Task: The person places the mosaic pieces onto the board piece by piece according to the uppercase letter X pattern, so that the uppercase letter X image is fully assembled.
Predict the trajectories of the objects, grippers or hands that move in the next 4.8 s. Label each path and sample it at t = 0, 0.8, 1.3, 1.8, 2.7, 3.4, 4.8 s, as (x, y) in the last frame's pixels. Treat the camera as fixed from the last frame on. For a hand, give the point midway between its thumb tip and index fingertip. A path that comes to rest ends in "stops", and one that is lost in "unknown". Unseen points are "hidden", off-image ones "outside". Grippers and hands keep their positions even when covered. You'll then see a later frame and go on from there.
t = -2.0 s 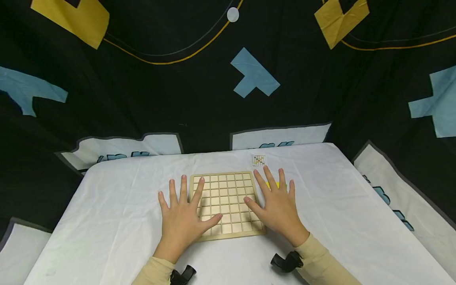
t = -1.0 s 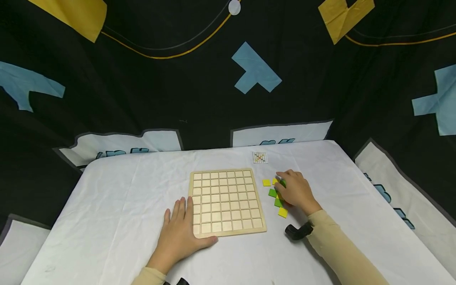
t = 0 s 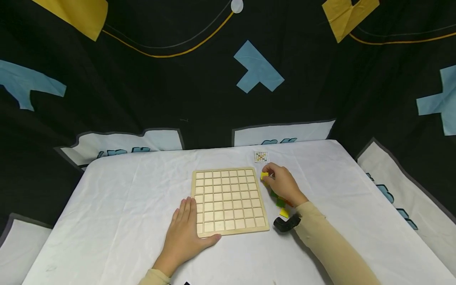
yellow square tile: (264, 175) (243, 177) stops
yellow square tile: (269, 182) (269, 182) (269, 182) (269, 182) (260, 178) (236, 186) (236, 187)
right hand: (257, 175) (235, 177) (236, 179) (263, 174) (254, 178) (231, 185) (283, 195)

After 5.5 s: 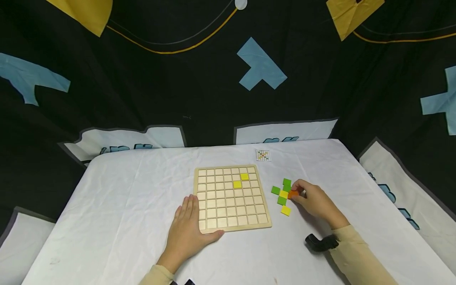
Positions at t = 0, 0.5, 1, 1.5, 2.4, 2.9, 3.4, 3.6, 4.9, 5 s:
orange square tile: (293, 194) (258, 189) (231, 191) stops
yellow square tile: (284, 194) (284, 194) (284, 194) (284, 194) (284, 194) (284, 194) (284, 193) (286, 194) (224, 198) (221, 199)
right hand: (284, 194) (250, 188) (224, 190) (223, 191) (257, 190) (277, 192) (278, 193) (279, 193) (220, 197) (217, 198)

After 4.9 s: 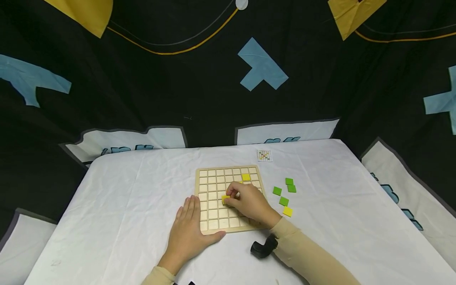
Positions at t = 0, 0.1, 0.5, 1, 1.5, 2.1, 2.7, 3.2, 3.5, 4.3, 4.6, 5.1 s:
yellow square tile: (288, 211) (288, 211) (288, 211) (288, 211) (288, 211) (288, 211) (291, 210) (275, 200) (247, 201) (212, 209) (212, 210) (212, 214)
right hand: (221, 198) (219, 199) (217, 202) (217, 207) (246, 203) (280, 208) (284, 210) (268, 199) (241, 200) (207, 209) (206, 209) (207, 214)

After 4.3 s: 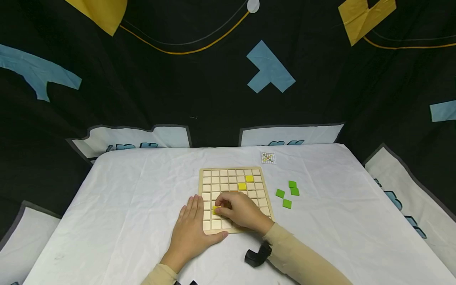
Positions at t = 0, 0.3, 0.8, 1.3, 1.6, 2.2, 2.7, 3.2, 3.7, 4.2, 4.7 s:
green square tile: (280, 193) (280, 193) (280, 193) (280, 193) (280, 193) (281, 193) (269, 183) (233, 177) (216, 178) stops
right hand: (211, 209) (209, 209) (211, 214) (226, 204) (252, 192) (274, 192) (262, 183) (227, 175) (210, 177) (210, 179) (223, 176)

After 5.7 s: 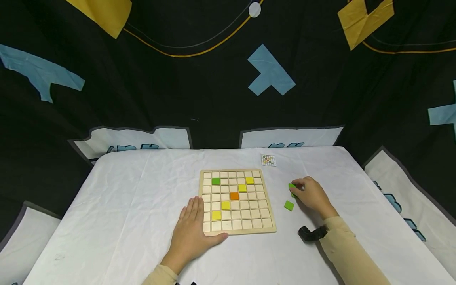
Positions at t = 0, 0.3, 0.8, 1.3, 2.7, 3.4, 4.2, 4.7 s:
green square tile: (292, 187) (293, 185) (272, 181) (239, 184) (225, 189) stops
green square tile: (294, 196) (294, 196) (294, 196) (294, 196) (294, 196) (294, 194) (295, 193) (282, 189)
right hand: (285, 184) (285, 185) (266, 180) (233, 182) (223, 182) (273, 182) (287, 192) (274, 189)

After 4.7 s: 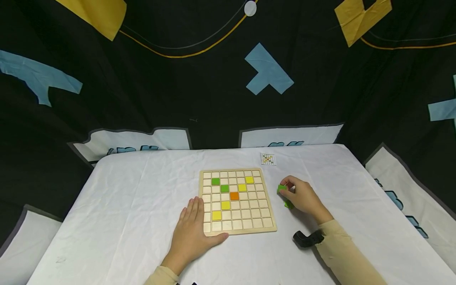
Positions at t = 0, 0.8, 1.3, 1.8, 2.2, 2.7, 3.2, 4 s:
green square tile: (282, 188) (246, 203) stops
green square tile: (289, 205) (289, 205) (289, 205) (289, 205) (289, 205) (289, 204) (281, 200) (259, 207)
right hand: (274, 188) (237, 203) (238, 204) (246, 203) (272, 199) (282, 204) (274, 200) (252, 206)

